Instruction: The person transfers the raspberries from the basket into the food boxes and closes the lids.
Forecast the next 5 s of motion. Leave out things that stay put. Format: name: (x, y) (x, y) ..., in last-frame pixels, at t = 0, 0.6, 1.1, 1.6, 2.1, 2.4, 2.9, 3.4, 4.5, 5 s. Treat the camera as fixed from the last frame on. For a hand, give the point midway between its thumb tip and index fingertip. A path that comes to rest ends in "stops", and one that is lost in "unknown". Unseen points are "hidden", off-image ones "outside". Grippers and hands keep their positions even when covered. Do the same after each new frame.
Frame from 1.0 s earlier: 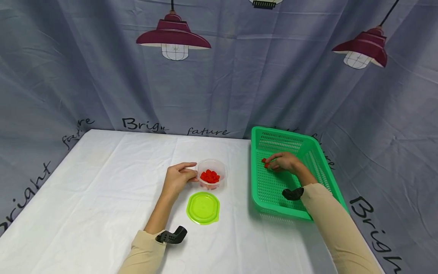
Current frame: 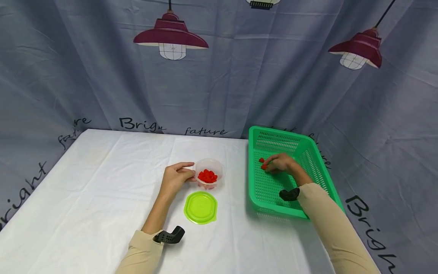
red raspberry: (264, 167) (265, 163) (259, 153) (245, 151) (229, 153) (218, 155) (211, 161) (207, 164) hidden hidden
right hand: (271, 167) (271, 163) (266, 154) (253, 153) (235, 155) (225, 157) (218, 161) (214, 164) (213, 168) (217, 157)

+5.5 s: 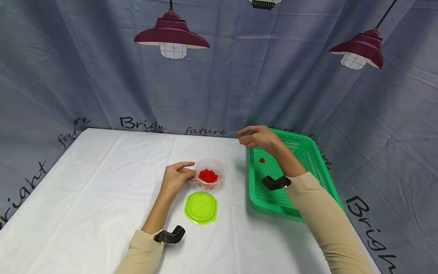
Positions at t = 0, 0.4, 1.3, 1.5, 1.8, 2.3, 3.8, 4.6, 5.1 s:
red raspberry: (262, 160) (262, 160) (262, 160) (262, 160) (261, 160) (262, 160) (219, 145) (211, 163) (210, 164)
right hand: (244, 139) (261, 138) (268, 151) (268, 153) (266, 157) (267, 160) (224, 147) (217, 164) (215, 165)

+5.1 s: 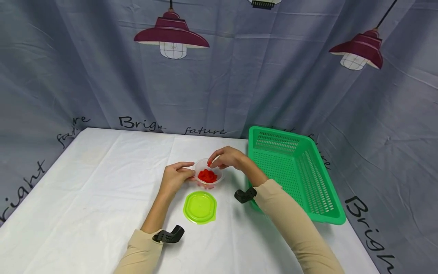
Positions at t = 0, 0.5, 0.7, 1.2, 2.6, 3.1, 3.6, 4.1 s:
left hand: (200, 168) (199, 168) (200, 167) (200, 168) (191, 191) (194, 194) stops
right hand: (215, 165) (215, 165) (215, 165) (214, 160) (214, 196) (219, 201) stops

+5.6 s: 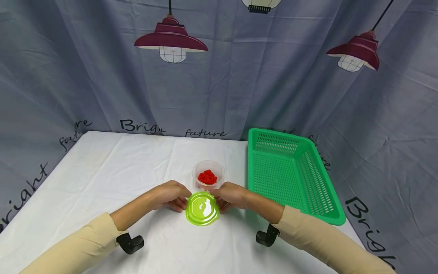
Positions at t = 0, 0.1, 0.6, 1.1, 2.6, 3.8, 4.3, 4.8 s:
round lime-green lid: (203, 209) (202, 208) (201, 206) (201, 200) (209, 170) stops
left hand: (197, 197) (197, 196) (194, 196) (192, 194) (200, 166) stops
right hand: (216, 199) (216, 200) (217, 198) (220, 190) (229, 166) (230, 168) (229, 166) (227, 170)

